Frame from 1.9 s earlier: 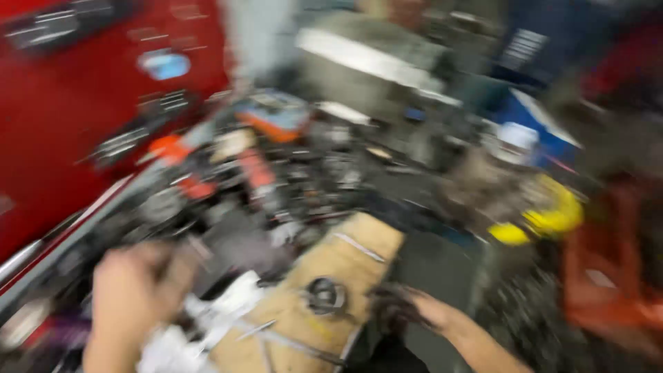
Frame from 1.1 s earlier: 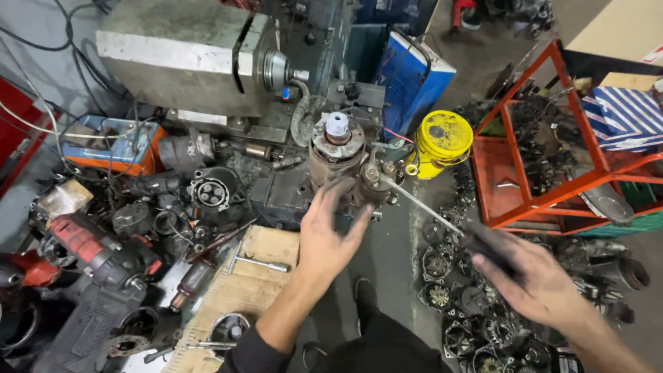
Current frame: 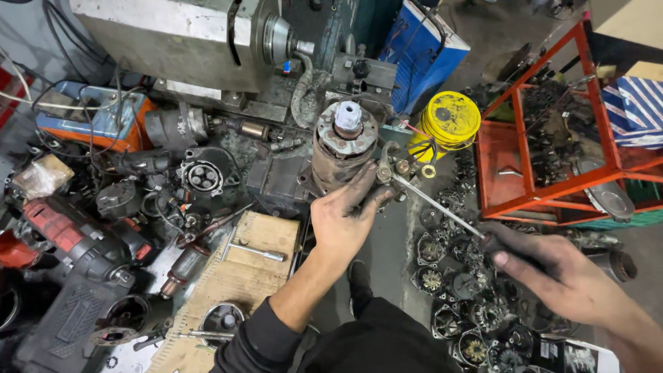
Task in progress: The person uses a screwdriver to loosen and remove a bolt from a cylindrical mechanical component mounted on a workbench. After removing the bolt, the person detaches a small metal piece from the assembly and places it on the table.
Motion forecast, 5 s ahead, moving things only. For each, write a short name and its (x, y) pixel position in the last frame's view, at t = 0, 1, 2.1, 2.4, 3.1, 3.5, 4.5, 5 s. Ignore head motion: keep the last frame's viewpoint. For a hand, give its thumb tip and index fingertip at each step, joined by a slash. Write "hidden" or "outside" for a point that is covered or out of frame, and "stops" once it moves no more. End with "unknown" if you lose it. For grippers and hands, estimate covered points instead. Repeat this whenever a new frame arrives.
long screwdriver with black handle: (474, 231) (465, 233) (469, 247) (466, 249) (472, 225) (469, 216) (468, 206) (466, 230)
right hand: (503, 263)/(485, 233) (491, 267)/(477, 228) (488, 288)/(489, 243) (487, 287)/(492, 239) (492, 262)/(486, 231) (490, 251)/(487, 211) (496, 240)/(476, 206) (493, 264)/(481, 227)

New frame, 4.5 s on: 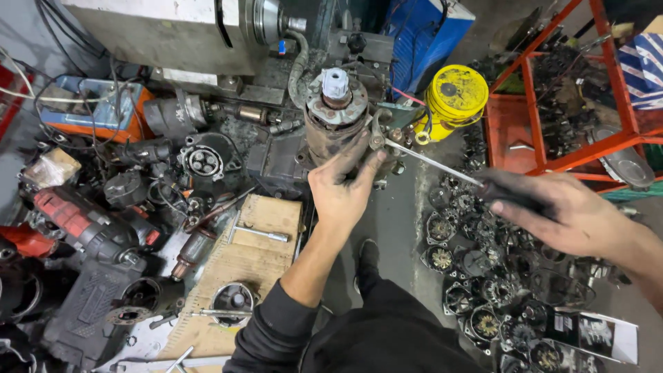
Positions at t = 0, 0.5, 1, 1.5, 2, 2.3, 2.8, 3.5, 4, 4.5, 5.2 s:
long screwdriver with black handle: (471, 180) (469, 204) (461, 212) (378, 239) (341, 241) (344, 233) (298, 206) (295, 205) (287, 213) (305, 193) (288, 204)
left hand: (380, 159)/(367, 138) (381, 170)/(371, 137) (385, 171)/(370, 138) (367, 266)/(370, 249) (343, 282)/(352, 264) (345, 276)/(354, 258) (285, 234)/(292, 228) (282, 220)/(280, 217) (267, 228)/(277, 217) (302, 211)/(298, 198) (274, 225)/(279, 201)
right hand: (500, 213)/(480, 180) (497, 238)/(484, 201) (480, 249)/(476, 210) (376, 274)/(371, 250) (400, 187)/(408, 163) (379, 158)/(376, 110) (372, 153)/(358, 123) (372, 153)/(356, 123) stops

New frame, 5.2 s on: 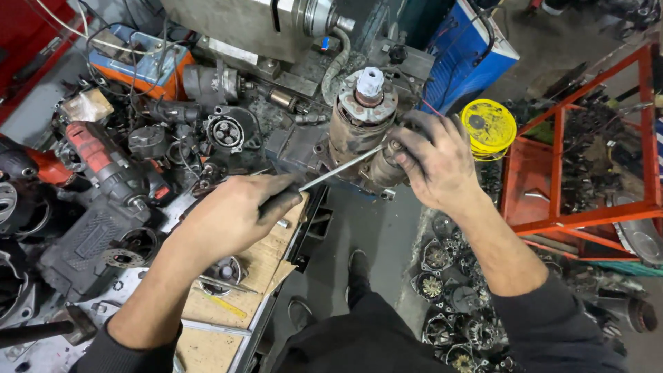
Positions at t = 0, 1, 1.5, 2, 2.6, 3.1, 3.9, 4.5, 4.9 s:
long screwdriver with black handle: (307, 186) (308, 199) (307, 202) (308, 201) (306, 200) (321, 212) (314, 203) stops
left hand: (290, 202)/(298, 183) (291, 215)/(294, 198) (292, 217)/(297, 202) (293, 218)/(295, 199) (292, 211)/(298, 196) (305, 224)/(313, 213) (293, 230)/(296, 194) (304, 229)/(307, 207) (296, 234)/(300, 203)
right hand: (397, 154)/(387, 130) (400, 153)/(390, 135) (399, 156)/(387, 138) (399, 156)/(386, 139) (397, 156)/(388, 140) (397, 155)/(387, 136) (397, 157)/(388, 133) (404, 130)/(397, 127) (407, 128)/(398, 128)

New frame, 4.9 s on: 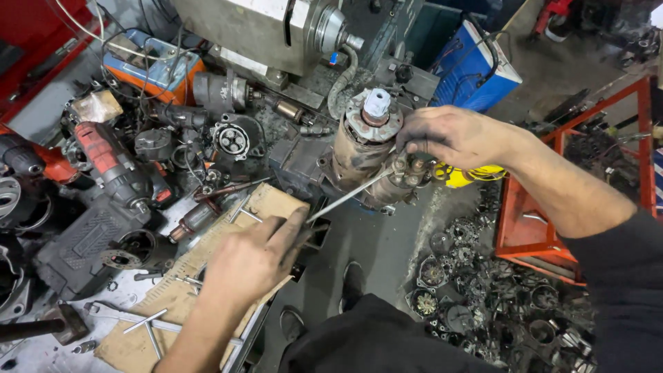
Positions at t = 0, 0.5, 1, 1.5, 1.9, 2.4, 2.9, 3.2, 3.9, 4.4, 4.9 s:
long screwdriver with black handle: (315, 216) (313, 237) (439, 250) (474, 254) (470, 249) (464, 248) (464, 247) (463, 252) (466, 246) stops
left hand: (296, 244)/(302, 213) (302, 257)/(299, 234) (386, 270)/(397, 252) (395, 183)/(394, 165) (393, 184)/(397, 165) (391, 183)/(394, 163) (389, 183)/(391, 163) (397, 192)/(395, 164) (396, 197)/(400, 159) (399, 185)/(400, 157) (400, 185)/(399, 156)
right hand: (411, 147)/(403, 146) (433, 188)/(439, 173) (414, 294)/(413, 270) (495, 285)/(493, 256) (495, 271)/(479, 275) (481, 273)/(474, 260) (488, 258)/(475, 281) (486, 268)/(482, 289) (481, 270)/(486, 249) (484, 261)/(476, 261) (489, 250)/(474, 273)

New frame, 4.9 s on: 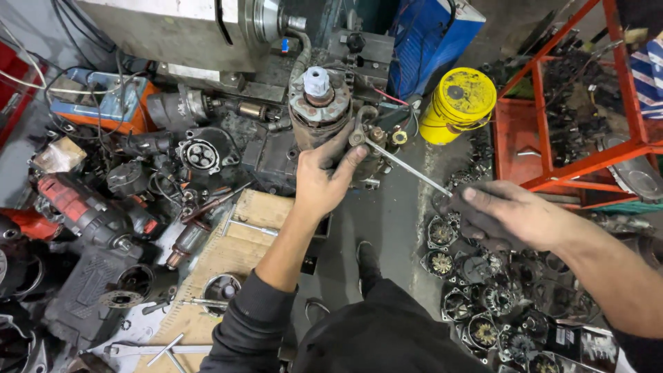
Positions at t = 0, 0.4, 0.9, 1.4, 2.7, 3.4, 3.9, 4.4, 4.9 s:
long screwdriver with black handle: (444, 191) (448, 193) (447, 199) (439, 203) (326, 227) (300, 216) (288, 221) (278, 211) (274, 222)
left hand: (361, 152)/(353, 124) (369, 165)/(363, 124) (349, 172)/(362, 125) (348, 165)/(361, 125) (318, 276)/(313, 227) (292, 267)/(292, 221) (274, 264)/(284, 223) (262, 246)/(271, 210) (258, 263)/(267, 220)
right hand: (469, 194)/(461, 220) (470, 203)/(461, 220) (470, 208)/(470, 216) (463, 213)/(463, 228) (331, 259)/(320, 240) (368, 180)/(371, 181) (349, 156)/(357, 134) (371, 142)/(361, 127) (366, 145)/(351, 129)

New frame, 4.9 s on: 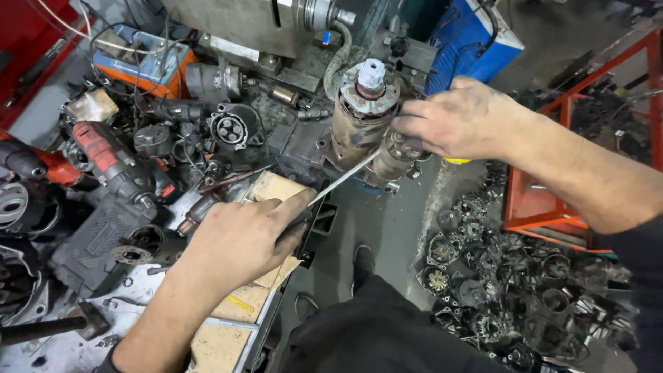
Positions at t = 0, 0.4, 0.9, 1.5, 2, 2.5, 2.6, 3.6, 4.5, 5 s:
long screwdriver with black handle: (314, 200) (316, 203) (326, 202) (338, 214) (340, 215) (334, 188) (333, 183) (419, 221) (484, 210) (475, 213)
left hand: (293, 237)/(306, 197) (295, 234)/(307, 196) (308, 227)/(313, 190) (328, 241)/(336, 212) (334, 239)/(341, 210) (293, 215)/(324, 176) (289, 202)/(323, 171) (389, 270)/(388, 208) (416, 159)/(405, 135) (409, 157)/(403, 135)
right hand: (413, 143)/(401, 124) (414, 139)/(400, 128) (416, 142)/(402, 124) (416, 146)/(407, 127) (416, 144)/(406, 125) (428, 142)/(405, 123) (425, 141)/(406, 123) (395, 254)/(385, 221) (500, 239)/(496, 206) (488, 221)/(474, 222)

